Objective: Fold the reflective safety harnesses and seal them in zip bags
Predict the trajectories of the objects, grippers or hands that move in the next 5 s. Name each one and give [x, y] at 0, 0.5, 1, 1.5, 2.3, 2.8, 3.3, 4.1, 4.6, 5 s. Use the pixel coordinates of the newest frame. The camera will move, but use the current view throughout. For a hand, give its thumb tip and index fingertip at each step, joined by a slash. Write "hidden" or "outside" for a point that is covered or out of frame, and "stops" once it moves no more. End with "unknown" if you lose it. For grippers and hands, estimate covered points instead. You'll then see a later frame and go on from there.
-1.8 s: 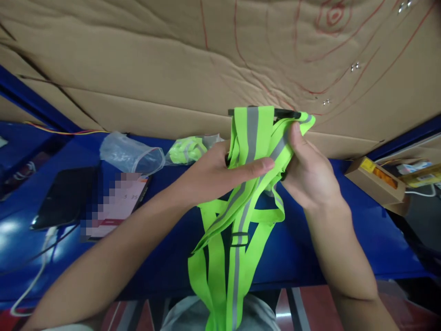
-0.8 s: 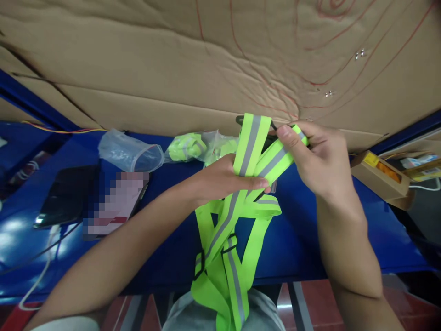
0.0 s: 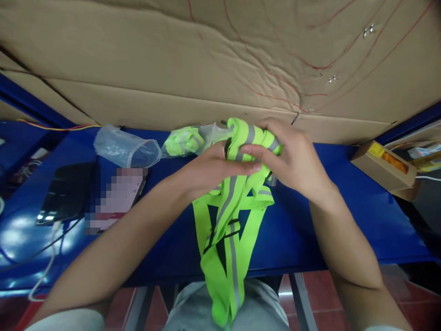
neon green reflective safety harness: [238, 188] [252, 179] [243, 179] [254, 179] [237, 184] [258, 199] [240, 194] [248, 190] [262, 186] [272, 186]
left hand: [268, 170]/[262, 161] [275, 200]/[295, 196] [270, 191]/[272, 191] [270, 210]/[272, 211] [266, 184]/[274, 180] [278, 236]/[332, 240] unknown
right hand: [238, 151]/[243, 138] [270, 117]/[247, 144] [240, 185]/[237, 128] [260, 157]/[255, 133] [266, 212]/[236, 142] [253, 163]/[232, 143] [254, 159]/[230, 147] [272, 131]/[286, 156] [281, 134]/[280, 148] [286, 128]/[274, 115]

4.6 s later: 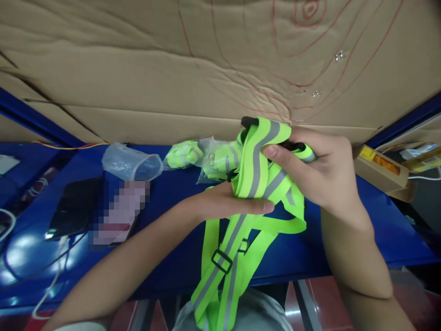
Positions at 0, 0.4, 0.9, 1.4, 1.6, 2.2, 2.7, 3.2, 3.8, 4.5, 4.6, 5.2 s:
neon green reflective safety harness: [254, 193] [259, 192] [262, 185] [253, 197] [251, 199] [243, 199] [249, 195] [249, 183] [240, 187] [247, 184] [247, 183] [250, 181]
right hand: [263, 148]/[267, 158] [267, 143]/[256, 134] [265, 141]/[259, 137] [250, 157]/[243, 149] [249, 167]/[245, 181] [247, 209]/[233, 190] [246, 180]/[249, 188] [253, 157]/[243, 144] [238, 158]/[243, 177] [242, 157]/[243, 174] [247, 154]/[247, 173] [247, 146]/[236, 164]

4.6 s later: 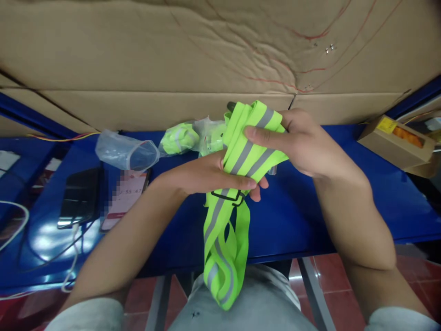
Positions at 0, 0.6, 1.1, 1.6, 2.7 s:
neon green reflective safety harness: [245, 164] [249, 161] [238, 158] [255, 132] [244, 152]
left hand: [265, 188]/[266, 185] [250, 209]/[262, 199] [252, 195]/[258, 189] [260, 180]/[259, 172] [269, 172]/[266, 159]
right hand: [242, 125]/[245, 152] [242, 117]/[232, 143] [224, 170]/[226, 129] [249, 101]/[246, 107] unknown

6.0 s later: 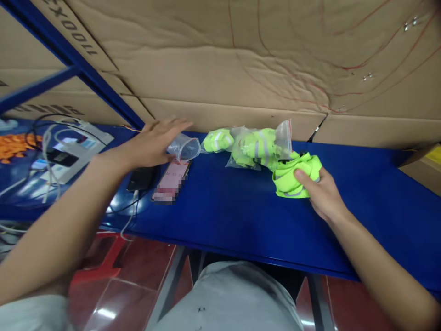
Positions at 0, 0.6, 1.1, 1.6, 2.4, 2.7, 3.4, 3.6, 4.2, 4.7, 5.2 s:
neon green reflective safety harness: [296, 175] [293, 187] [292, 183] [286, 186] [278, 190] [270, 199] [273, 191] [273, 191] [269, 199] [270, 190] [268, 194]
clear plastic zip bag: [179, 147] [232, 175] [246, 180] [243, 180] [239, 177] [236, 176] [234, 189] [232, 188] [234, 191] [234, 190] [232, 186]
left hand: [190, 154]/[196, 126] [237, 188]/[240, 156] [271, 203]/[269, 168] [273, 204]/[268, 170] [266, 197]/[270, 173] [267, 199]/[272, 178] [267, 199]/[274, 172] [269, 197]/[278, 170] [275, 219]/[288, 186] [268, 200]/[289, 182] [266, 203]/[292, 187]
right hand: [292, 170]/[293, 162] [293, 187]/[286, 175] [289, 183]/[290, 174] [284, 185]/[284, 177] [273, 200]/[275, 182] [277, 203]/[267, 186] [267, 190]/[280, 193] [268, 196]/[278, 196] [270, 210]/[275, 177] [271, 193]/[281, 187] [272, 202]/[279, 203]

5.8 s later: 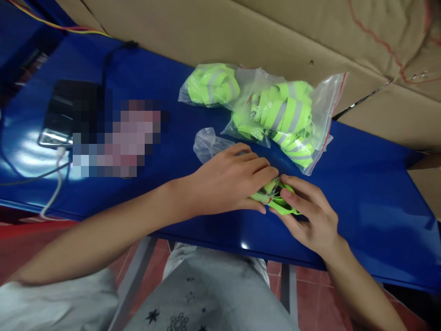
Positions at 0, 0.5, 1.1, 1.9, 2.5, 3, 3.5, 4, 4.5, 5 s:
neon green reflective safety harness: [274, 195] [276, 204] [275, 196] [279, 207] [267, 208] [255, 202] [240, 200] [243, 217] [236, 225] [224, 238]
clear plastic zip bag: [231, 161] [236, 165] [236, 167] [236, 175] [228, 202] [236, 220] [229, 206] [237, 217] [234, 220] [227, 231]
left hand: [270, 211]/[272, 177] [287, 219]/[283, 186] [279, 211]/[283, 184] [291, 219]/[289, 186] [299, 203]/[273, 196] [274, 199]/[270, 187] [267, 190]/[265, 173] [267, 185]/[268, 194] [263, 183]/[266, 191] [273, 195]/[276, 195]
right hand: [275, 211]/[279, 194] [287, 212]/[283, 205] [283, 208]/[280, 199] [287, 207]/[283, 205] [275, 238]/[293, 183] [275, 182]/[283, 164] [266, 192]/[259, 175] [272, 198]/[262, 177] [267, 209]/[267, 174] [264, 236]/[255, 178]

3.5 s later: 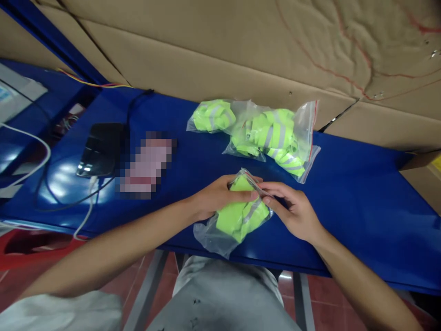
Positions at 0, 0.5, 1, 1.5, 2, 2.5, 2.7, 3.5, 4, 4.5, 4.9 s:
neon green reflective safety harness: [243, 210] [246, 224] [241, 232] [231, 245] [226, 230] [228, 217] [229, 216] [240, 211] [245, 210] stops
clear plastic zip bag: [233, 215] [240, 224] [239, 228] [233, 238] [232, 222] [231, 206] [232, 206] [243, 204] [247, 201] [246, 203] [246, 199]
left hand: [264, 198]/[263, 184] [263, 194]/[266, 202] [260, 192]/[265, 200] [269, 202]/[275, 203] [264, 193]/[260, 205] [244, 160]/[255, 177] [244, 160]/[252, 176] [246, 163]/[255, 168] [245, 163]/[251, 160] [247, 167]/[256, 170] [244, 162]/[253, 168]
right hand: [264, 201]/[256, 186] [270, 205]/[260, 188] [266, 215]/[263, 184] [266, 240]/[253, 188] [268, 221]/[265, 177] [265, 196]/[268, 188] [265, 196]/[270, 188] [271, 195]/[278, 193] [278, 186]/[278, 181] [276, 183]/[278, 190] [277, 181]/[279, 187]

